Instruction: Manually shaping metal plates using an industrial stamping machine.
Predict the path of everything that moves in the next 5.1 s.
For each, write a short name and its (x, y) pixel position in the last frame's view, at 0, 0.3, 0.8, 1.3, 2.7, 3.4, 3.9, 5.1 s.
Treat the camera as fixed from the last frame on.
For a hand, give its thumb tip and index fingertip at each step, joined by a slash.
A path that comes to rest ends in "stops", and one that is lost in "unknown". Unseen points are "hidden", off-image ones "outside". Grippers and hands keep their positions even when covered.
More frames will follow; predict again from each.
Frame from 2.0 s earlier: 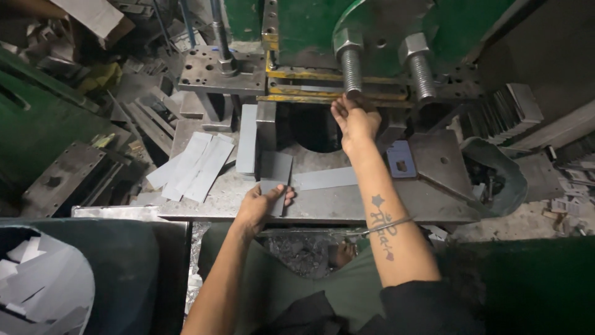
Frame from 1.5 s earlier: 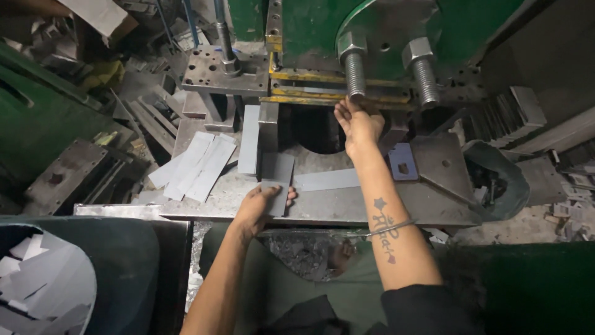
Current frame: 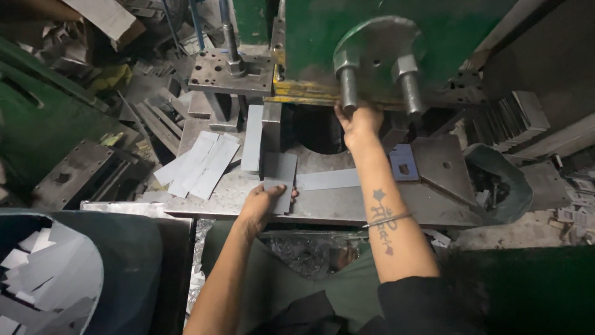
grey metal strip: hidden (341, 142) (335, 178) (335, 178) (335, 178) hidden hidden hidden
grey metal strip: hidden hidden (298, 182) (345, 95) hidden (330, 175) stops
grey metal strip: hidden hidden hidden hidden hidden hidden (331, 135) (330, 88)
right hand: (355, 99)/(363, 97) (346, 147)/(350, 148) (306, 175)/(309, 177) (348, 105)/(352, 106) (352, 102)/(361, 99) (338, 183)/(338, 186) (332, 141)/(336, 142) (347, 94)/(348, 98)

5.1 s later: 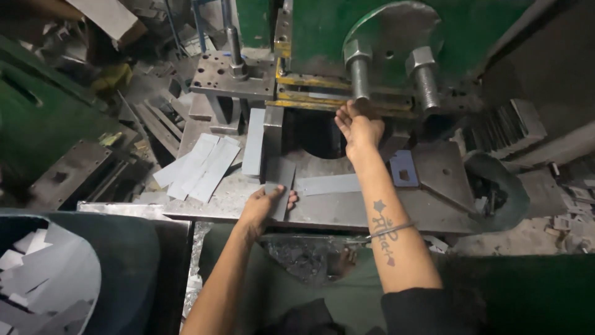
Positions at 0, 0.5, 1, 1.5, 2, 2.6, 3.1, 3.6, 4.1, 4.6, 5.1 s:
grey metal strip: (334, 97) (337, 136) (341, 181) (338, 186) (338, 186) (338, 186) (338, 186) (338, 186) hidden hidden hidden
grey metal strip: hidden hidden hidden (298, 187) (335, 99) (335, 99) (340, 107) (346, 117) (335, 188) stops
grey metal strip: hidden hidden hidden hidden hidden hidden hidden hidden hidden (340, 135) (336, 101)
right hand: (351, 104)/(352, 107) (357, 108)/(362, 105) (342, 184)/(345, 186) (304, 183)/(306, 183) (349, 109)/(349, 107) (352, 106)/(356, 109) (355, 115)/(366, 112) (356, 125)/(355, 125) (331, 188)/(332, 190) (345, 143)/(353, 146) (352, 112)/(362, 113)

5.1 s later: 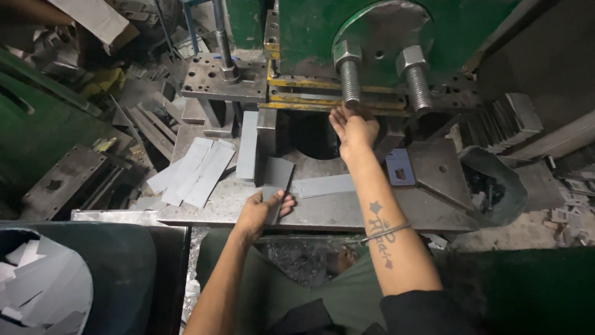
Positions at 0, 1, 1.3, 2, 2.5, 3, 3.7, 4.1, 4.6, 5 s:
grey metal strip: (330, 98) (331, 100) (332, 101) (332, 183) (332, 183) (332, 183) (332, 183) (332, 183) hidden hidden
grey metal strip: hidden hidden hidden (291, 194) (334, 101) (329, 98) (329, 97) (329, 97) (333, 183) (333, 183)
grey metal strip: hidden hidden hidden hidden hidden hidden hidden hidden (288, 189) (301, 183)
right hand: (346, 108)/(356, 109) (348, 105)/(359, 104) (352, 111)/(351, 111) (300, 186)/(303, 188) (347, 110)/(349, 111) (348, 107)/(352, 108) (351, 110)/(362, 106) (352, 104)/(360, 108) (334, 185)/(333, 190) (308, 180)/(310, 177)

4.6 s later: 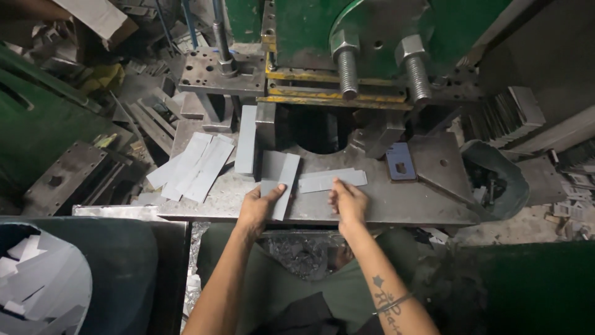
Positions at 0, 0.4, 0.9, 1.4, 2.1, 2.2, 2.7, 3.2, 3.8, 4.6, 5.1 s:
grey metal strip: (286, 186) (300, 180) (329, 92) (329, 92) (333, 142) (334, 150) (337, 197) (338, 204) stops
grey metal strip: hidden hidden hidden hidden hidden hidden hidden (291, 192) (332, 96) stops
right hand: (334, 182)/(333, 187) (307, 177)/(310, 174) (346, 103)/(349, 100) (353, 106)/(362, 101) (354, 102)/(366, 101) (354, 102)/(366, 102) (345, 199)/(349, 199) (297, 187)/(300, 187) (341, 105)/(347, 105) (348, 101)/(346, 102) (349, 100)/(349, 103)

